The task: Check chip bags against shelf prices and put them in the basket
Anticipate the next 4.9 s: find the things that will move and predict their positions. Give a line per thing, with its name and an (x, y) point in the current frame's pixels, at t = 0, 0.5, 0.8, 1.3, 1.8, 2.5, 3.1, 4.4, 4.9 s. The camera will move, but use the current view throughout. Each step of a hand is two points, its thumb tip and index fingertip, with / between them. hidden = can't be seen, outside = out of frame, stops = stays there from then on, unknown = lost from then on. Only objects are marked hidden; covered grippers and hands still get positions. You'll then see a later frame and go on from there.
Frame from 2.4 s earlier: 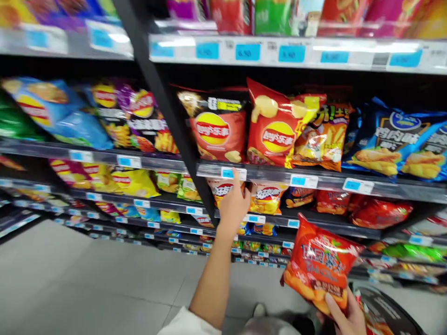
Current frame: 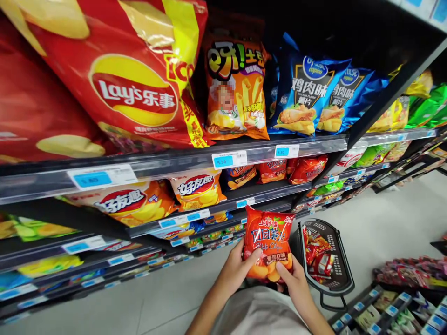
red Oishi chip bag: (268, 245) (279, 223) (295, 207) (270, 179) (276, 175) (279, 174) (287, 172) (285, 173) (283, 173)
left hand: (260, 248)/(259, 235) (281, 236)/(267, 221) (298, 217)/(279, 211) (282, 183)/(265, 183) (281, 179)/(265, 172) (285, 178)/(270, 171) (289, 183)/(288, 165) (291, 183)/(284, 165) (290, 190)/(285, 179)
right hand: (276, 261)/(275, 255) (288, 241)/(282, 231) (309, 225)/(304, 205) (327, 211)/(319, 204) (324, 213)/(314, 209) (319, 217)/(310, 214) (321, 218)/(313, 214) (319, 219)/(311, 216) (321, 228)/(312, 225)

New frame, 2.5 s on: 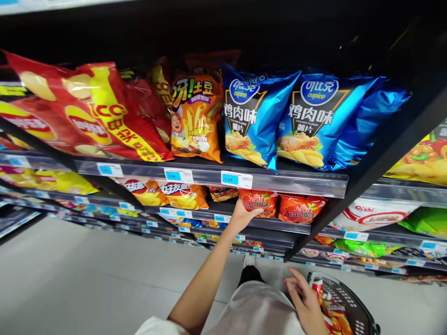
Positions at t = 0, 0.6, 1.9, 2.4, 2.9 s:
left hand: (262, 209)/(252, 195) (264, 217)/(262, 195) (271, 217)/(264, 193) (260, 227)/(260, 211) (254, 242)/(259, 225)
right hand: (290, 284)/(286, 271) (292, 287)/(289, 273) (290, 287)/(287, 275) (287, 303)/(284, 289) (270, 309)/(269, 294)

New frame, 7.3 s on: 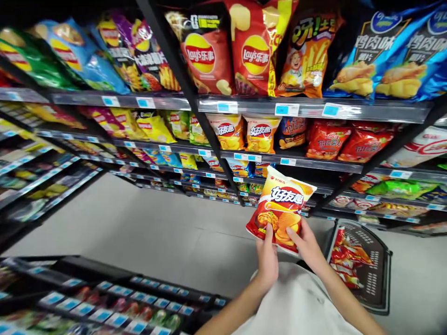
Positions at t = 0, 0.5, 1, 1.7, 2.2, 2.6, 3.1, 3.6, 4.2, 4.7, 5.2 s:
red and cream Orion chip bag: (281, 210) (290, 213) (292, 218) (295, 224) (300, 226) (303, 227) (302, 230) (300, 232) (306, 235) (338, 234) (346, 224)
left hand: (268, 224)/(267, 216) (268, 227)/(270, 224) (263, 232)/(273, 225) (267, 237)/(276, 233) (273, 237)/(282, 236) (275, 239)/(281, 239) (274, 238)/(275, 233) (278, 238)/(278, 232) (288, 235)/(287, 231) (339, 239)/(325, 238) (343, 231)/(329, 224)
right hand: (286, 227)/(287, 214) (300, 228)/(299, 217) (303, 230)/(302, 221) (306, 239)/(305, 230) (310, 240)/(308, 232) (313, 241)/(313, 233) (315, 242)/(314, 234) (312, 243)/(310, 235) (321, 247)/(318, 239) (355, 253)/(348, 238) (360, 240)/(355, 230)

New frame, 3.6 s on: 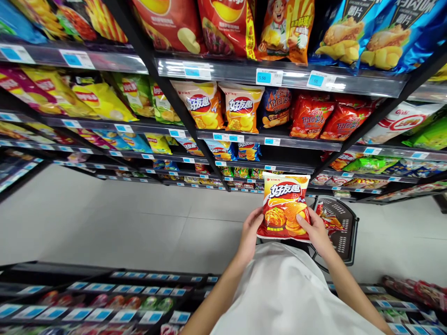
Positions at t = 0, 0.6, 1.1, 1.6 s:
red and cream Orion chip bag: (285, 207) (290, 209) (320, 206) (326, 198)
left hand: (264, 214)/(264, 209) (274, 211)/(273, 208) (320, 210)/(308, 211) (324, 203)/(311, 199)
right hand: (297, 215)/(295, 209) (304, 218)/(301, 212) (333, 220)/(327, 209) (337, 210)/(333, 202)

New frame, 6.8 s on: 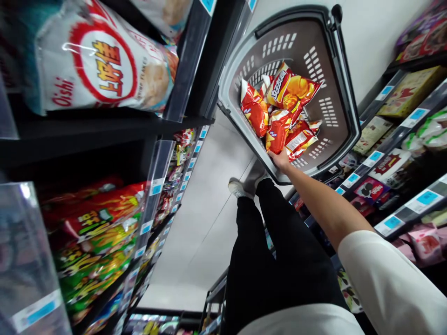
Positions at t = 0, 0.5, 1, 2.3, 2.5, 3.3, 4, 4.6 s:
red and cream Orion chip bag: (278, 132) (283, 139) (316, 229) hidden hidden hidden hidden hidden
right hand: (269, 151)/(277, 145) (280, 160)/(286, 152) (298, 271)/(302, 247) unknown

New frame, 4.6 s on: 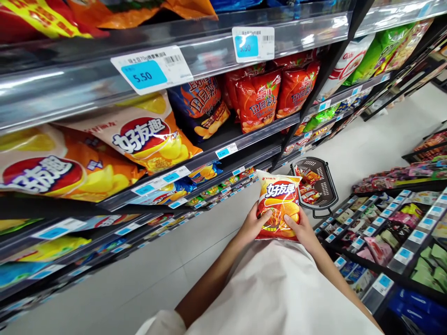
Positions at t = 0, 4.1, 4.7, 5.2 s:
red and cream Orion chip bag: (278, 206) (264, 213) (264, 212) (260, 212)
left hand: (272, 210)/(269, 201) (237, 208)/(243, 199) (254, 214)/(244, 199) (250, 205)/(242, 196)
right hand: (285, 215)/(286, 205) (270, 226)/(275, 209) (272, 223)/(277, 212) (273, 221)/(275, 205)

